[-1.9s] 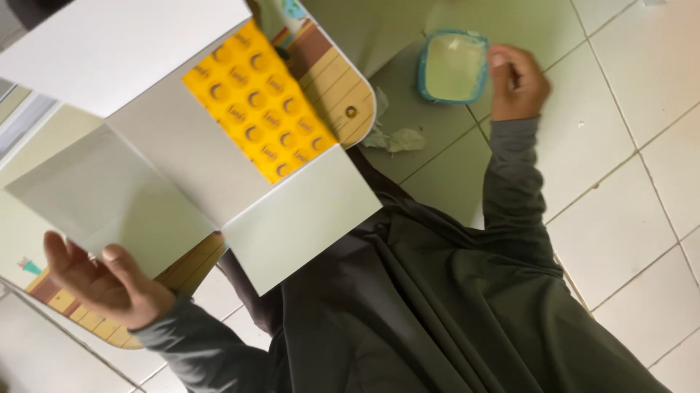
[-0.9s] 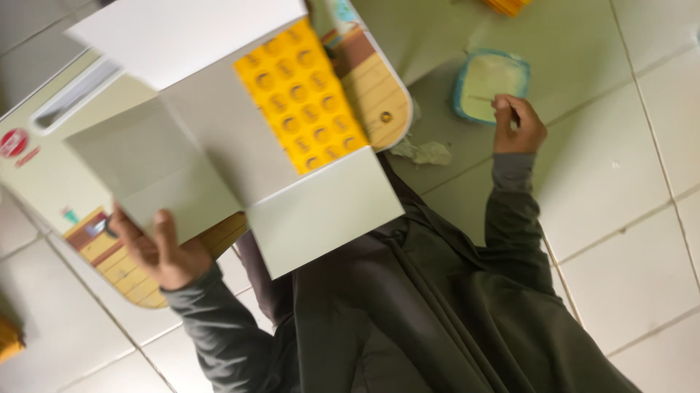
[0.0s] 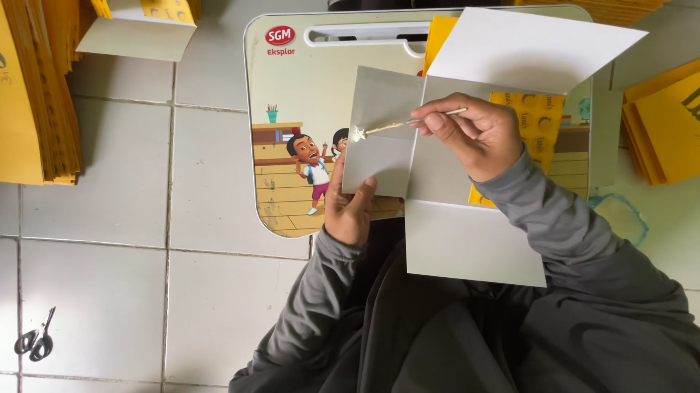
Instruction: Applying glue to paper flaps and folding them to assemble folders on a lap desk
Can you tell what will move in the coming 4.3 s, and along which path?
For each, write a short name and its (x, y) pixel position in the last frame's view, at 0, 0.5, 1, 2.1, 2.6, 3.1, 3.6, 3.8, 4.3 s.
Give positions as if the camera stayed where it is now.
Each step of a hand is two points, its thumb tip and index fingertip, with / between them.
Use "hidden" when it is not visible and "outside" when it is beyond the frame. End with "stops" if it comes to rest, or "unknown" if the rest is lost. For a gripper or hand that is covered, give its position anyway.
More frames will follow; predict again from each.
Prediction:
wooden glue applicator stick: (409, 122) (412, 102) (418, 71) (407, 157) (399, 178) (385, 207) (405, 198) (388, 201) (395, 198)
left hand: (373, 181)/(352, 148) (371, 181)/(354, 149) (370, 180)/(349, 148) (371, 181)/(348, 147) (379, 190)/(356, 153) (381, 195)/(361, 159) (379, 194)/(358, 151) (383, 194)/(372, 158) (328, 190)/(348, 149)
right hand: (428, 120)/(418, 115) (429, 101)/(419, 97) (441, 68)/(427, 63) (427, 151)/(413, 152) (419, 180)/(402, 180) (403, 215)/(389, 218) (422, 202)/(408, 205) (401, 205)/(390, 210) (415, 204)/(398, 205)

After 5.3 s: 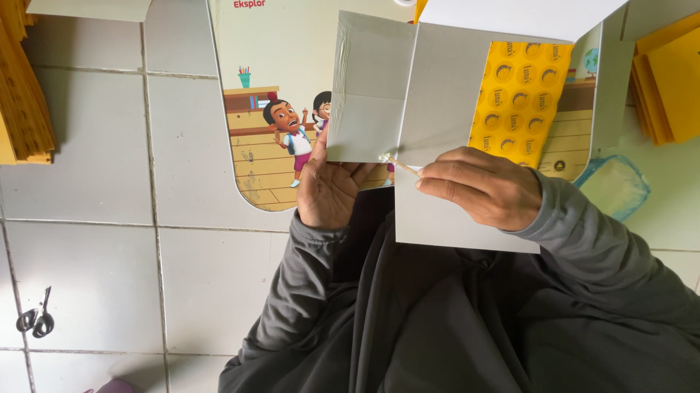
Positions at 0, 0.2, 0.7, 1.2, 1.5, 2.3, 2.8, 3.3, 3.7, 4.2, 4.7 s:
wooden glue applicator stick: (416, 172) (403, 171) (426, 171) (379, 37) (376, 54) (377, 133) (384, 168) (427, 168) (409, 170) (422, 109) (393, 33)
left hand: (318, 158)/(332, 124) (318, 156)/(331, 123) (316, 154)/(329, 122) (322, 148)/(323, 111) stops
right hand: (435, 186)/(419, 184) (426, 186)/(409, 185) (445, 182)/(431, 184) (408, 50)/(389, 42) (405, 60)/(382, 59) (401, 137)/(380, 140) (407, 179)/(391, 181) (447, 186)/(434, 183) (433, 190)/(420, 188) (448, 113)/(437, 104) (409, 27)/(401, 27)

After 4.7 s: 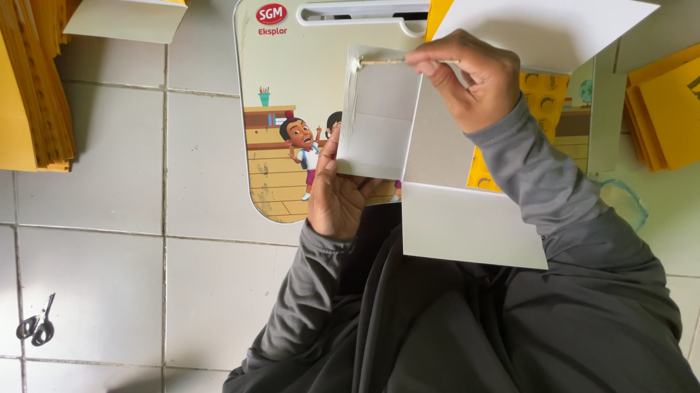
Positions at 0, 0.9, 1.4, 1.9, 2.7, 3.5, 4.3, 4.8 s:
yellow patterned paper folder with white flaps: (481, 126) (480, 127) (482, 127) (504, 134) (475, 130) (481, 128) (490, 132) (490, 132)
wooden glue applicator stick: (405, 61) (398, 67) (424, 62) outside (655, 247) (637, 230) stops
crumpled white tissue: hidden hidden hidden (525, 235) (525, 235) (525, 235) (551, 161) (483, 153)
left hand: (335, 165)/(337, 130) (333, 165)/(336, 131) (333, 164)/(336, 130) (424, 148)/(442, 133) (467, 170)/(484, 113) (466, 165)/(497, 110) (456, 108)/(585, 96) (410, 117)/(543, 87)
right hand: (421, 57)/(413, 57) (413, 62)/(406, 59) (446, 65)/(434, 61) outside (662, 259)/(669, 259) (659, 252)/(675, 253) (577, 166)/(600, 161) (507, 156)/(514, 152)

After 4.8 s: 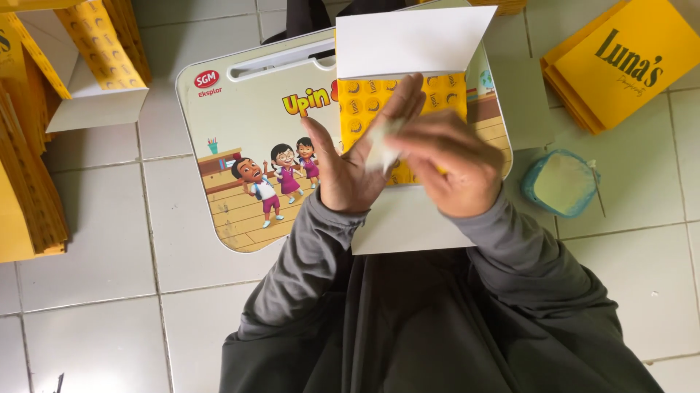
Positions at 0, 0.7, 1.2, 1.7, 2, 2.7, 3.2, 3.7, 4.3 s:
yellow patterned paper folder with white flaps: (402, 129) (402, 129) (402, 129) (398, 124) (403, 124) (416, 123) stops
wooden glue applicator stick: (598, 191) (598, 191) (598, 191) (598, 191) (598, 191) (598, 191) (598, 191) (598, 191) (605, 175)
crumpled white tissue: (383, 143) (350, 141) (523, 185) (470, 224) (474, 226) (518, 238) (503, 243) (497, 236) (497, 236)
left hand: (306, 126)/(412, 81) (346, 138)/(398, 110) (355, 115)/(365, 116) (441, 128)/(437, 83) (446, 130)/(441, 85) (454, 131)/(449, 85) (458, 128)/(448, 83) stops
right hand: (401, 141)/(396, 135) (370, 155)/(347, 150) (534, 183)/(540, 180) (474, 225)/(477, 219) (489, 221)/(484, 214) (550, 231)/(558, 226) (514, 233)/(518, 214) (584, 220)/(582, 223) (614, 182)/(618, 178)

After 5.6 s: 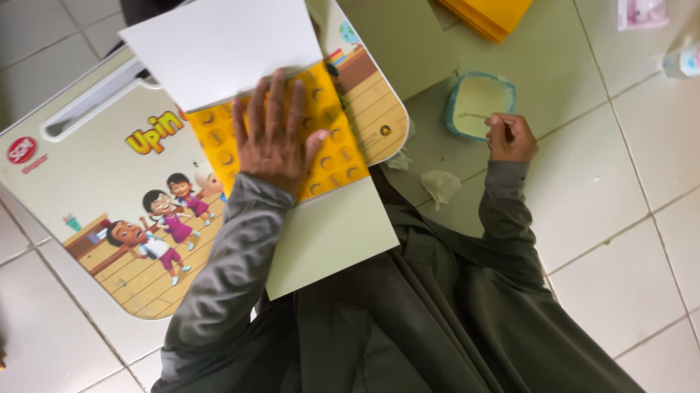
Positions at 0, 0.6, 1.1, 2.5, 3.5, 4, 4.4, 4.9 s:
wooden glue applicator stick: (485, 118) (433, 34) (352, 18) (348, 47) outside (327, 12) outside (333, 17)
left hand: (328, 134)/(297, 83) (325, 122)/(298, 80) (326, 123)/(299, 79) (324, 123)/(298, 79) stops
right hand: (497, 116)/(494, 119) (459, 26)/(456, 22) (364, 8)/(363, 7) (355, 40)/(352, 33) outside outside outside (333, 11)/(329, 11)

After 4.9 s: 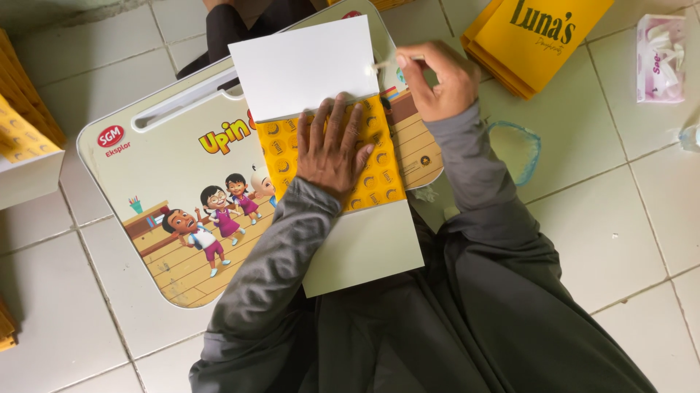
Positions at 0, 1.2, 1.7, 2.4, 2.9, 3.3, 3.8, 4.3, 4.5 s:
wooden glue applicator stick: (402, 59) (521, 150) (533, 146) (274, 88) (283, 84) (307, 75) (556, 110) (525, 156) (523, 155)
left hand: (373, 145)/(357, 105) (290, 144)/(243, 112) (298, 134)/(240, 104) (300, 137)/(242, 102) (300, 138)/(242, 102) (299, 137)/(243, 102) (300, 137)/(245, 102) (302, 145)/(251, 105) (302, 144)/(252, 107)
right hand: (405, 54)/(402, 54) (525, 150)/(524, 147) (552, 144)/(548, 143) (295, 93)/(277, 87) (306, 96)/(283, 90) (328, 90)/(311, 82) (571, 116)/(570, 112) (524, 155)/(525, 151) (526, 154)/(525, 151)

